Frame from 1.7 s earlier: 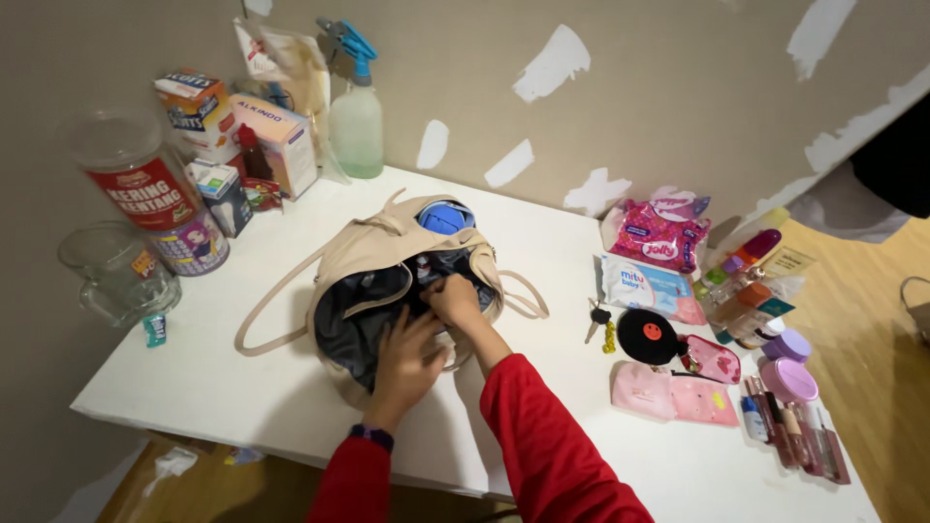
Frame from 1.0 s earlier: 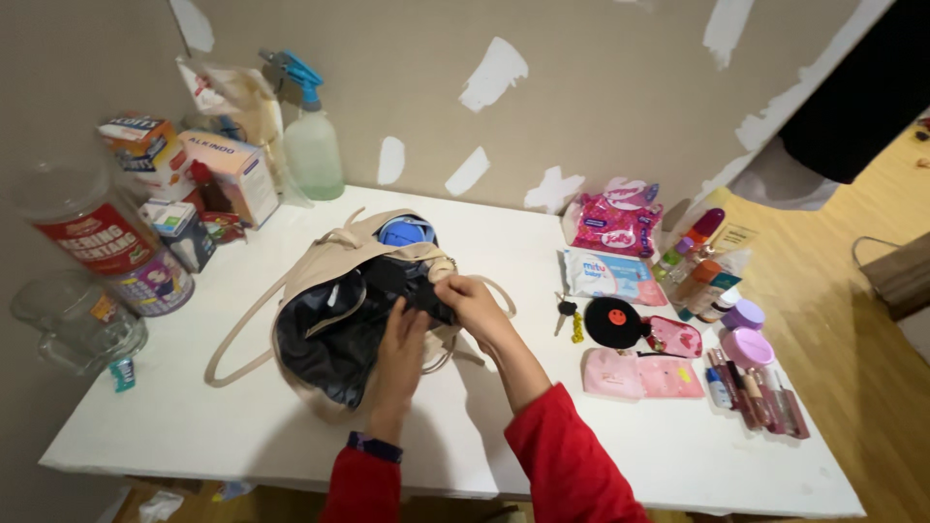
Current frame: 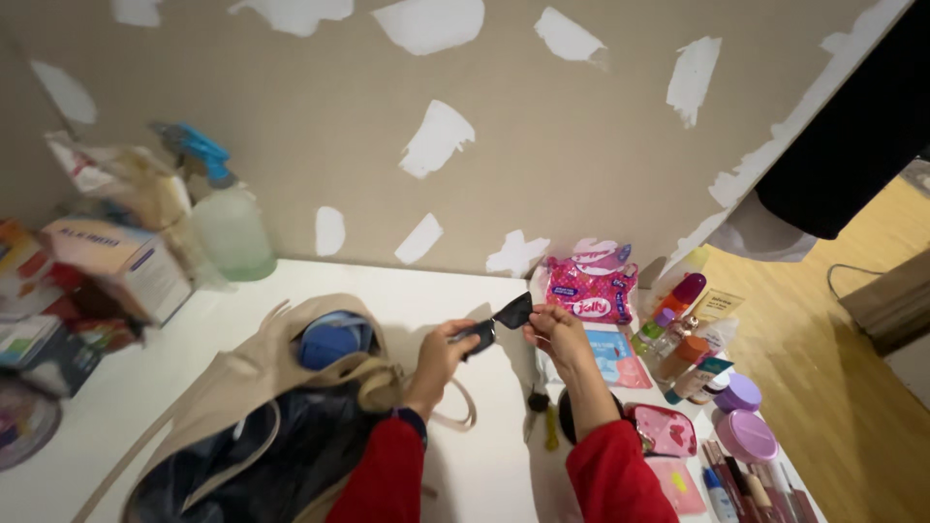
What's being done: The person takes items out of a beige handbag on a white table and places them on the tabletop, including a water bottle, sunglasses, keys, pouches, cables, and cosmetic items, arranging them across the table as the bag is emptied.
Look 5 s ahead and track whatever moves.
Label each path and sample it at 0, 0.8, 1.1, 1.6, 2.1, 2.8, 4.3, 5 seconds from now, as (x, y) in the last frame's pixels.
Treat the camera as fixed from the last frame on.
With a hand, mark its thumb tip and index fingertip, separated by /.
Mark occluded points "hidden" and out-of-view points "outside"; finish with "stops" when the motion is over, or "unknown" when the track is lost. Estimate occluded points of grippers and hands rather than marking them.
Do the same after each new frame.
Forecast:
beige handbag: (262, 429) (262, 429) (262, 429) (262, 429) (310, 444) (347, 417) (286, 425) (286, 425)
black sunglasses: (494, 323) (496, 296) stops
black sunglasses: hidden hidden hidden hidden hidden hidden (463, 404) (495, 319)
left hand: (475, 341)/(474, 328) (469, 298)/(460, 290) (466, 305)/(460, 296) (485, 289)/(478, 283) (333, 472)/(334, 470) (305, 463)/(267, 431) (416, 439)/(405, 404) (455, 321)/(455, 308)
right hand: (534, 316)/(532, 309) (528, 303)/(526, 305) (518, 305)/(517, 308) (514, 308)/(512, 302) (418, 441)/(401, 446) (364, 397)/(336, 374) (511, 398)/(508, 377) (530, 317)/(535, 313)

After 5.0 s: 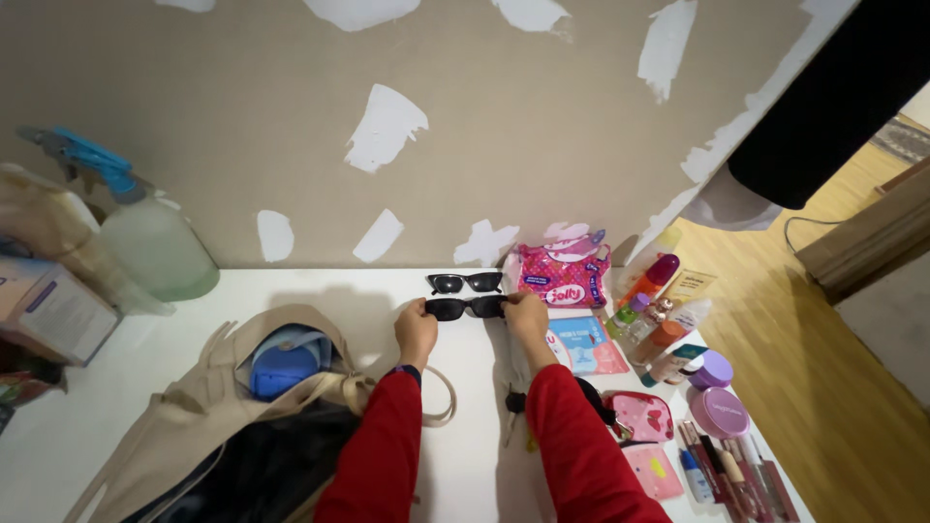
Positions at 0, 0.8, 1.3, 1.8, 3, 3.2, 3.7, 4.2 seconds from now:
beige handbag: (247, 429) (247, 429) (280, 430) (301, 395) (264, 450) (270, 444) (255, 455) (255, 455)
blue water bottle: (286, 366) (286, 366) (286, 366) (286, 366) (263, 370) (270, 383) (303, 429) (403, 466)
left hand: (425, 313)/(424, 299) (416, 384)/(426, 373) (203, 445)/(194, 420) (253, 430)/(250, 394) (249, 445)/(206, 401) (257, 451)/(220, 405) (320, 497)/(236, 412) (435, 501)/(387, 424)
right hand: (505, 303)/(509, 297) (484, 326)/(482, 318) (304, 444)/(277, 421) (299, 398)/(267, 381) (272, 410)/(265, 339) (261, 389)/(266, 354) (305, 373)/(305, 362) (459, 475)/(458, 372)

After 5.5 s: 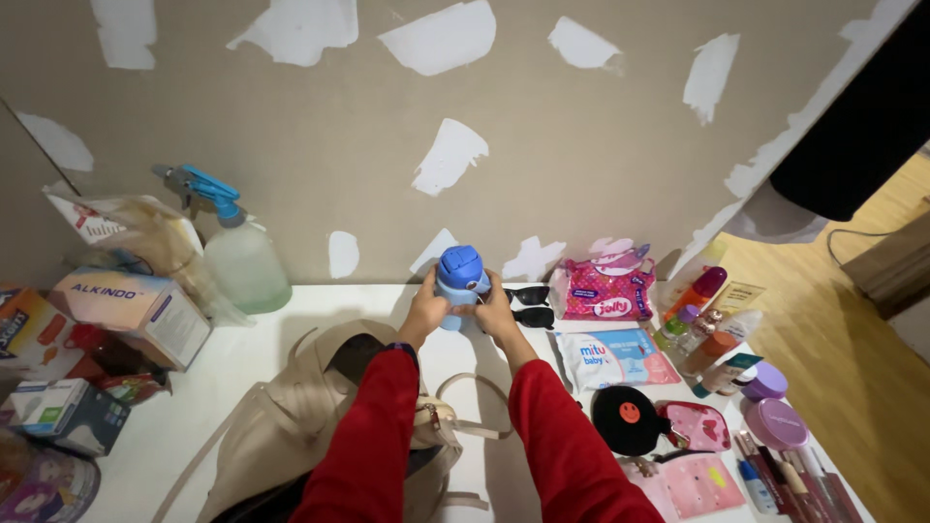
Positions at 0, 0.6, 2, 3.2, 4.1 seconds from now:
beige handbag: (327, 436) (327, 436) (330, 480) (311, 457) (311, 457)
small red bottle with white cap: hidden hidden hidden outside (777, 435)
left hand: (444, 304)/(433, 265) (431, 313)/(431, 300) outside (403, 518)/(398, 492) (744, 473)/(748, 436)
right hand: (454, 314)/(478, 270) (472, 323)/(490, 302) outside/(380, 491) outside/(423, 475) (750, 443)/(774, 422)

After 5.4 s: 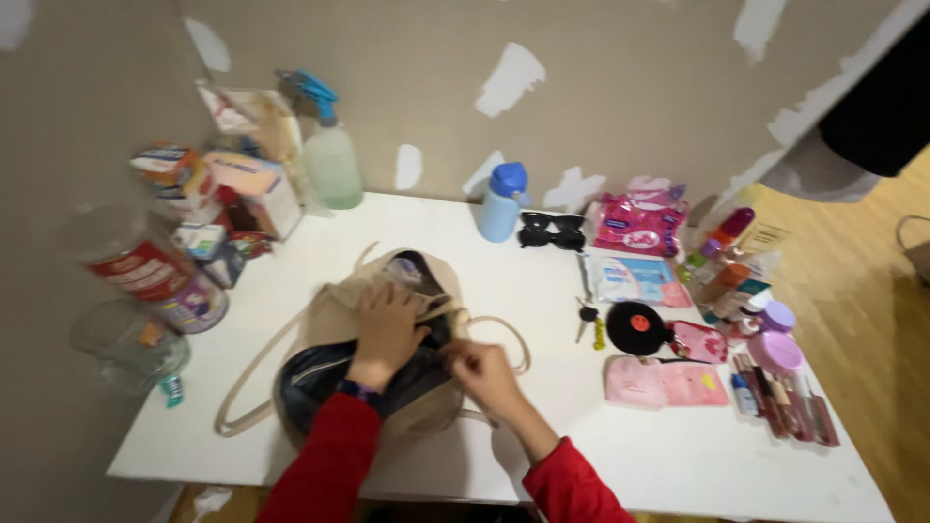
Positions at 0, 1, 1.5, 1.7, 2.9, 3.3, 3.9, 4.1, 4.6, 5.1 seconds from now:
beige handbag: (371, 349) (399, 338) (393, 340) (393, 340) (393, 340) (393, 340) (381, 350) stops
small purple bottle with white cap: hidden hidden (417, 338) (436, 343) (760, 379) (752, 376) (734, 349) stops
left hand: (426, 329)/(422, 297) (406, 346)/(402, 322) (404, 347)/(409, 317) (434, 355)/(434, 323) (694, 410)/(688, 369) (696, 414)/(697, 374) (464, 325)/(448, 297) (445, 340)/(425, 318) (412, 329)/(422, 312) (409, 335)/(423, 322)
right hand: (462, 355)/(454, 351) (422, 304)/(424, 290) (415, 355)/(414, 321) (443, 363)/(440, 318) (751, 384)/(767, 377) (733, 380)/(766, 377) (509, 305)/(504, 294) (432, 297)/(429, 284) (437, 276)/(435, 255) (415, 279)/(424, 269)

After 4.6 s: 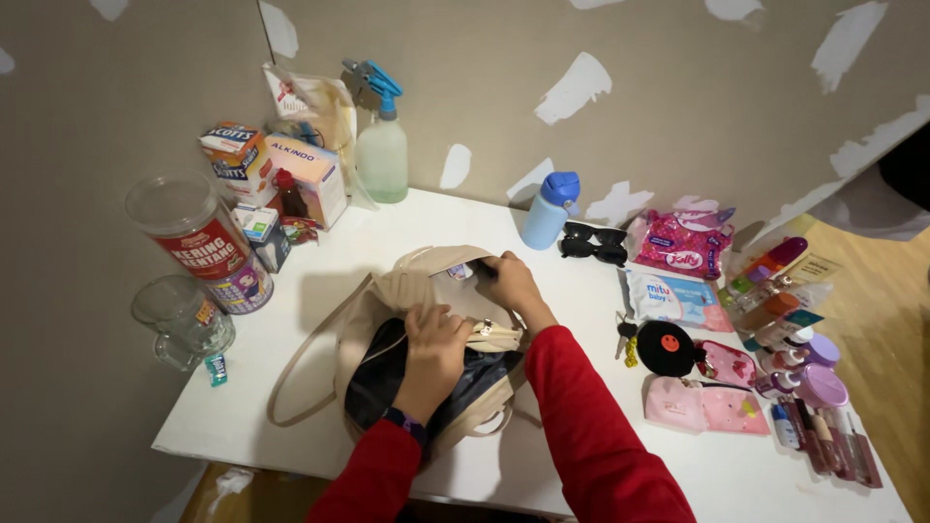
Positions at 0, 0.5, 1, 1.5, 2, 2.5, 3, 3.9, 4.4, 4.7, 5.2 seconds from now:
folded purple banknote: (458, 272) (460, 278) (462, 284) (520, 286) (541, 296) (570, 273) (560, 279) stops
white paper scrap: hidden hidden hidden (498, 274) (517, 291) (456, 244) hidden hidden hidden hidden (454, 283)
left hand: (461, 337)/(473, 321) (458, 342)/(472, 331) (478, 364)/(471, 328) (507, 283)/(492, 275) (523, 302)/(515, 277) (453, 244)/(456, 239) (454, 300)/(454, 301) (465, 287)/(454, 281) (463, 285)/(453, 281) (461, 289)/(455, 292) (478, 408)/(464, 368)
right hand: (481, 284)/(480, 261) (456, 284)/(465, 275) (470, 283)/(466, 282) (540, 305)/(541, 306) (564, 303)/(566, 306) (582, 281)/(584, 286) (498, 303)/(492, 280) (502, 257)/(501, 258) (501, 264)/(499, 270) (498, 266)/(498, 268) (510, 366)/(514, 332)

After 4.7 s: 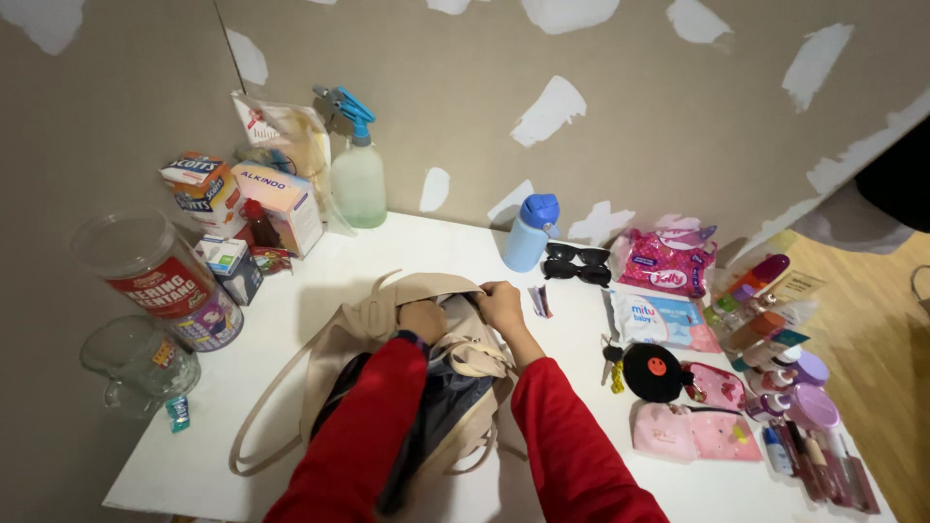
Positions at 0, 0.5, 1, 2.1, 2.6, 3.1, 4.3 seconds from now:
beige handbag: (407, 381) (397, 395) (376, 392) (385, 399) (382, 407) (386, 423) (424, 382)
left hand: (437, 317)/(432, 319) (448, 449)/(433, 405) (401, 410)/(406, 411) (298, 362)/(284, 361) (381, 311)/(390, 315) (342, 365)/(310, 315) (451, 320)/(436, 320)
right hand: (473, 292)/(473, 294) (485, 398)/(491, 361) (449, 303)/(457, 285) (513, 354)/(531, 318) (391, 349)/(411, 354) (457, 320)/(435, 316) (441, 365)/(445, 358)

